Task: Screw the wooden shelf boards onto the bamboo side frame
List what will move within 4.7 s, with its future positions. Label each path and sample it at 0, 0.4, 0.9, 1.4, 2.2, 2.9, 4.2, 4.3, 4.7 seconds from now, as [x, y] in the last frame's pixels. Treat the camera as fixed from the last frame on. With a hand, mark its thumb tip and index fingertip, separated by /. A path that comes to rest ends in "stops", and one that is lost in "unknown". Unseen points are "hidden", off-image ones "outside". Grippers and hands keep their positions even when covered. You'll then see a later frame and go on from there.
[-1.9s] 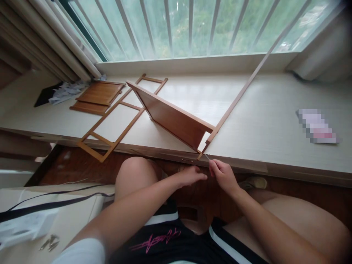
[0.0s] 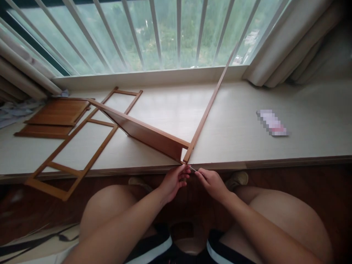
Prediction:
bamboo side frame: [212, 101] [212, 106] [213, 105] [210, 112] [205, 119] [207, 118] [212, 108] stops

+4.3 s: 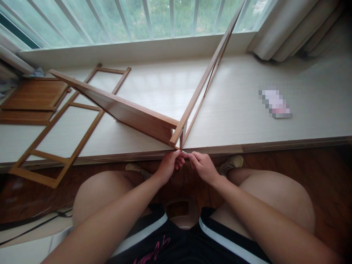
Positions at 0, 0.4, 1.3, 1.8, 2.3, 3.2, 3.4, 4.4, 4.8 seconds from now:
bamboo side frame: [206, 80] [205, 81] [205, 82] [204, 82] [202, 83] [201, 85] [201, 86] [200, 86] [191, 106]

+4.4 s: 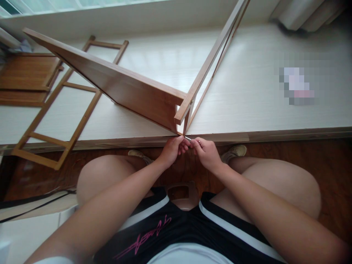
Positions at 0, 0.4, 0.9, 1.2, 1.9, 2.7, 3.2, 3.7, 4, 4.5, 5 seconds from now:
bamboo side frame: [211, 59] [198, 84] [190, 120] [189, 125] [187, 128] [188, 129] [187, 131] [188, 131] [188, 129] [188, 127] [188, 126]
right hand: [192, 141]/[192, 149] [194, 138]/[195, 151] [194, 142]/[196, 151] [194, 143]/[195, 148] [192, 140]/[198, 151] stops

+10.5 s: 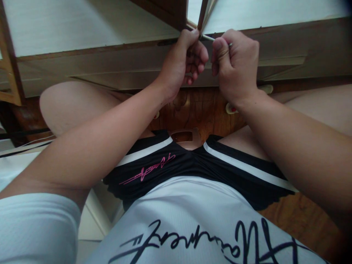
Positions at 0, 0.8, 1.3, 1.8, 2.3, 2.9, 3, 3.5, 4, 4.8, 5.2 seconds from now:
small metal screwdriver: [210, 39] [211, 39] [211, 41] [212, 43] [214, 42] [209, 46] [211, 44] [213, 45] stops
bamboo side frame: [205, 10] outside outside outside outside outside outside outside outside outside outside
left hand: [195, 29]/[207, 62] [196, 29]/[212, 53] [198, 34]/[209, 61] [195, 25]/[209, 45] [196, 25]/[209, 41] [196, 26]/[200, 45] [197, 26]/[201, 45] [198, 26]/[204, 47] [198, 26]/[203, 45] [199, 26]/[202, 41] [199, 27]/[207, 39]
right hand: [218, 36]/[214, 64] [219, 36]/[215, 65] [218, 40]/[215, 68] [217, 42]/[218, 70] [220, 40]/[220, 69] [215, 43]/[214, 68] [217, 42]/[215, 68] [219, 41]/[218, 69] [220, 40]/[219, 71] [217, 34]/[217, 69] [227, 22]/[220, 67]

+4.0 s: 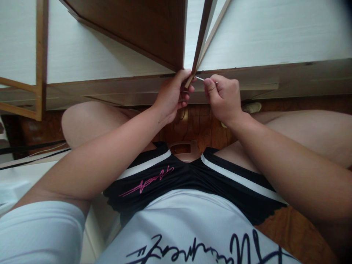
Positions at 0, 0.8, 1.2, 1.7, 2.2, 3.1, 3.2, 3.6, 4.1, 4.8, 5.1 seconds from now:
bamboo side frame: [206, 25] [204, 29] [203, 32] [202, 37] [201, 38] [200, 48] [200, 48] [199, 50] stops
left hand: [191, 68]/[195, 80] [191, 68]/[194, 77] [191, 69]/[198, 76] [191, 69]/[198, 78] [191, 67]/[196, 82] [194, 69]/[197, 78] [193, 69]/[197, 79] [192, 68]/[199, 83] [190, 69]/[198, 80] [191, 69]/[202, 82] [195, 68]/[201, 83]
right hand: [206, 79]/[209, 97] [204, 75]/[207, 96] [210, 69]/[209, 94] [214, 76]/[210, 97] [208, 83]/[206, 98] [205, 82]/[203, 99] [206, 82]/[203, 99] [205, 83]/[201, 99] [207, 83]/[201, 99] [206, 83]/[199, 98] [208, 81]/[202, 98]

